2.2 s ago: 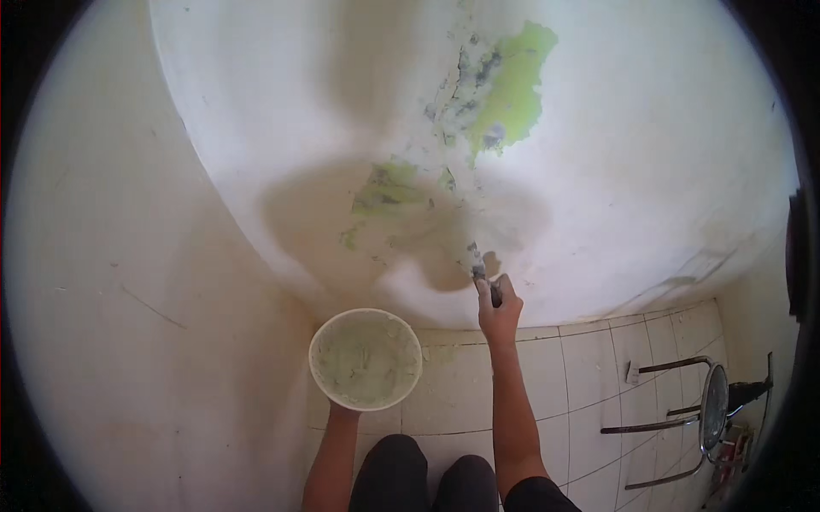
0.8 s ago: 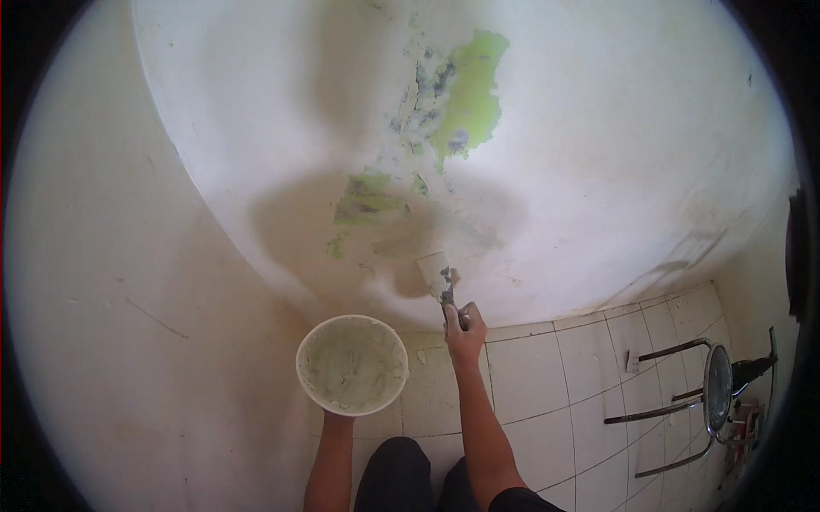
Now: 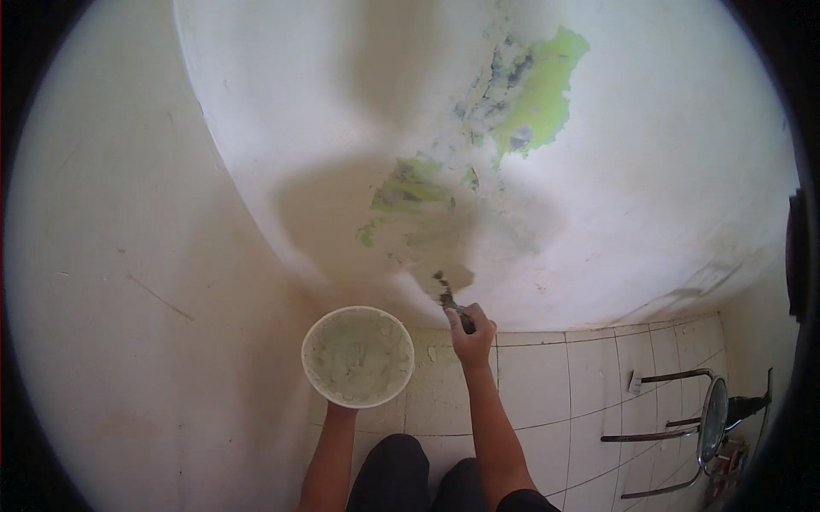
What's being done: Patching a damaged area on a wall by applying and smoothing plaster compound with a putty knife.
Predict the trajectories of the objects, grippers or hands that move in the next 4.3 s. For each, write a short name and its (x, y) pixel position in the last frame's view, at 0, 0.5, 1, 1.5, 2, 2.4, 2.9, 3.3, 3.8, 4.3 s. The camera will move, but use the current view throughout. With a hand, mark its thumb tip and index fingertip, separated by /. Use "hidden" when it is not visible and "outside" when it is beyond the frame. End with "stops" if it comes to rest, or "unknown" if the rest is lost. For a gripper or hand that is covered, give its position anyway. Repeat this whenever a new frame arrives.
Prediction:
white plaster tub with printed lettering: hidden hidden (375, 356) (387, 360) (390, 340) (394, 330) (397, 331) (395, 331) (389, 332) (400, 339)
putty knife with dark handle: (446, 294) (461, 274) (420, 336) (411, 341) (430, 310) (428, 282) (434, 289) (450, 280) (442, 294) (461, 320)
right hand: (451, 306)/(461, 317) (466, 286)/(484, 285) (440, 342)/(458, 337) (420, 353)/(439, 342) (442, 326)/(454, 319) (442, 296)/(453, 304) (452, 295)/(461, 298) (463, 294)/(475, 298) (463, 314)/(473, 296) (483, 338)/(489, 319)

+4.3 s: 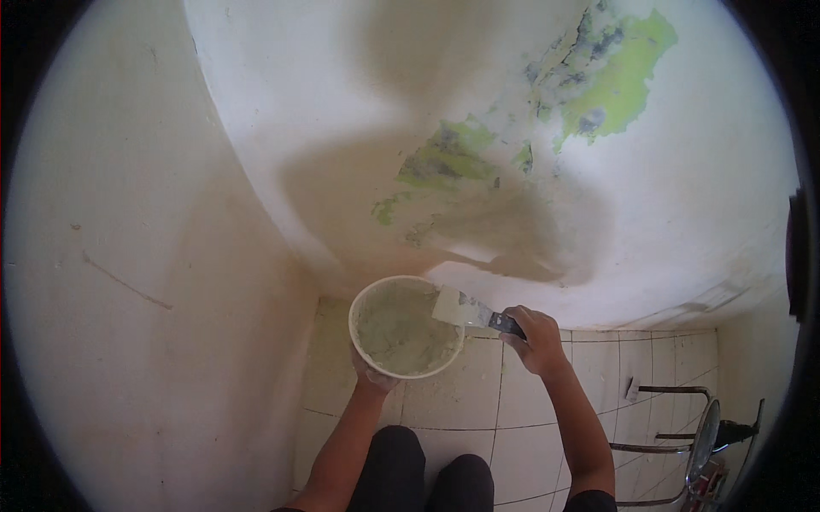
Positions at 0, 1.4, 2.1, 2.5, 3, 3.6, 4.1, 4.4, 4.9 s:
putty knife with dark handle: (478, 315) (487, 344) (453, 261) (468, 285) (482, 252) (476, 264) (474, 260) (478, 276) (476, 268)
left hand: (356, 337)/(385, 314) (336, 336)/(369, 317) (343, 325)/(378, 309) (347, 335)/(382, 320) (342, 332)/(372, 315) (336, 329)/(368, 313) (336, 323)/(367, 304) (339, 329)/(371, 310) (334, 331)/(364, 312)
right hand: (500, 337)/(509, 317) (507, 345)/(509, 364) (470, 267)/(482, 284) (491, 289)/(508, 298) (500, 268)/(521, 271) (490, 288)/(509, 296) (487, 278)/(503, 287) (493, 290)/(507, 297) (485, 283)/(497, 290)

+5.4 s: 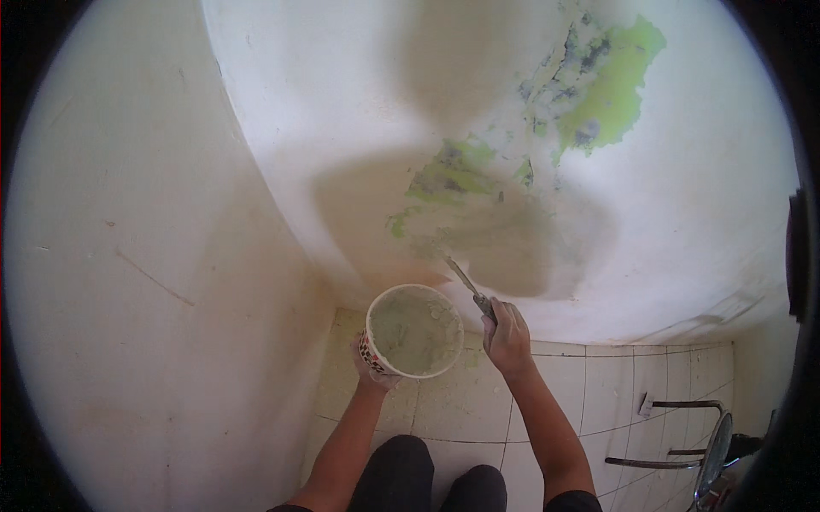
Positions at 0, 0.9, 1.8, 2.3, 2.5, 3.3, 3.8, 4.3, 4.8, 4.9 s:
white plaster tub with printed lettering: (413, 333) (410, 336) (401, 334) (402, 330) (395, 329) (392, 334) (387, 334) (381, 343) (392, 343) (395, 343)
putty knife with dark handle: (475, 293) (467, 256) (495, 274) (484, 259) (473, 267) (443, 254) (432, 256) (475, 258) (484, 277) (456, 258)
left hand: (351, 335)/(383, 318) (352, 338)/(383, 322) (344, 334)/(376, 317) (343, 331)/(379, 315) (343, 333)/(372, 316) (344, 343)/(373, 321) (344, 344)/(373, 322) (335, 351)/(363, 330) (344, 349)/(372, 328) (344, 351)/(372, 328)
right hand: (483, 316)/(487, 300) (491, 288)/(475, 270) (509, 302)/(496, 291) (498, 288)/(485, 278) (491, 296)/(478, 286) (465, 287)/(451, 279) (461, 289)/(447, 283) (489, 294)/(475, 284) (492, 304)/(483, 296) (478, 292)/(466, 281)

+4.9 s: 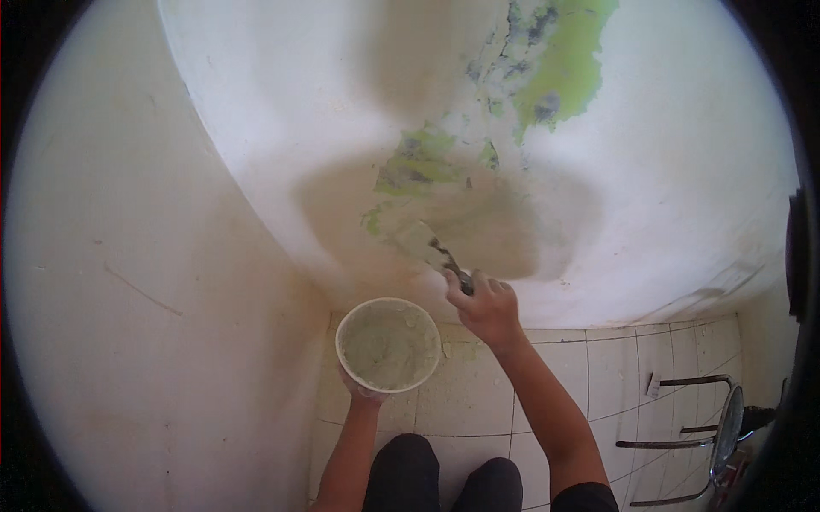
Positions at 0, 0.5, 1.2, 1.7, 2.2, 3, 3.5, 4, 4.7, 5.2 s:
white plaster tub with printed lettering: (388, 346) (360, 347) (263, 377) (197, 393) (366, 351) (376, 354) (384, 366) (385, 365) (376, 367) (375, 369)
putty knife with dark handle: (439, 253) (423, 310) hidden hidden (460, 235) (452, 261) (462, 282) (462, 280) (477, 301) (449, 243)
left hand: (337, 357)/(363, 332) (320, 369)/(351, 341) (290, 432)/(330, 421) (290, 400)/(324, 377) (326, 382)/(349, 343) (325, 375)/(350, 345) (330, 374)/(358, 349) (334, 368)/(361, 347) (328, 377)/(352, 355) (329, 374)/(353, 353)
right hand: (465, 286)/(451, 276) (448, 336)/(430, 326) (359, 438)/(351, 413) (348, 384)/(337, 358) (478, 293)/(449, 266) (456, 301)/(455, 274) (466, 309)/(462, 293) (469, 306)/(465, 290) (486, 328)/(494, 313) (477, 263)/(482, 253)

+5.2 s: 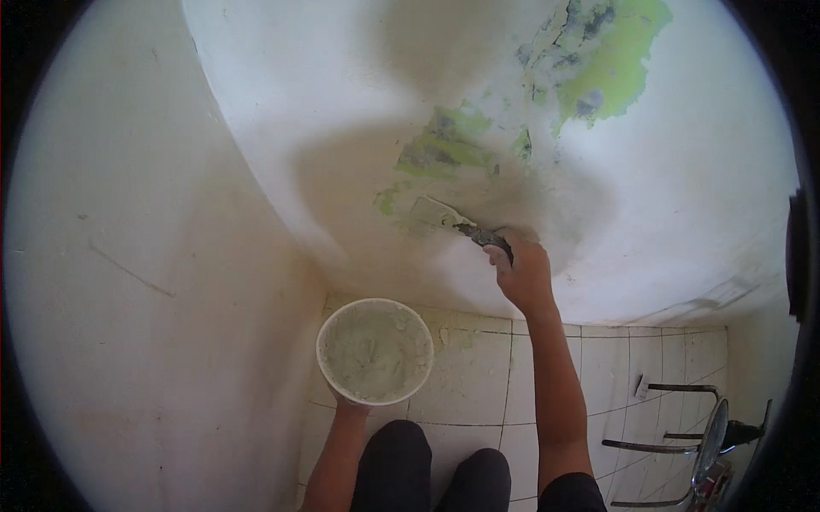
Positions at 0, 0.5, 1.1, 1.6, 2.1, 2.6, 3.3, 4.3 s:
putty knife with dark handle: (463, 227) (497, 263) (505, 262) (480, 242) (445, 239) (440, 286) (438, 265) (444, 289)
right hand: (489, 249)/(495, 240) (519, 284)/(529, 281) (519, 290)/(529, 293) (500, 267)/(510, 270) (453, 266)/(456, 272) (444, 309)/(441, 321) (437, 291)/(436, 301) (443, 310)/(441, 322)

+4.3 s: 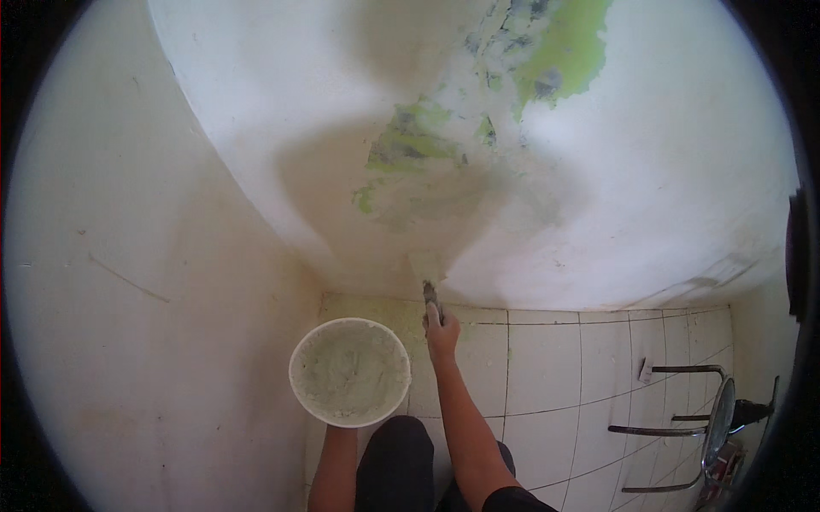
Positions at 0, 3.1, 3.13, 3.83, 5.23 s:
white plaster tub with printed lettering: hidden (369, 379) (370, 379) (361, 380) (396, 381)
putty knife with dark handle: (428, 285) (486, 263) (474, 256) (531, 271) (518, 290)
right hand: (429, 306)/(428, 318) (496, 280)/(517, 296) (489, 274)/(511, 289) (539, 287)/(550, 312) (533, 313)/(554, 325)

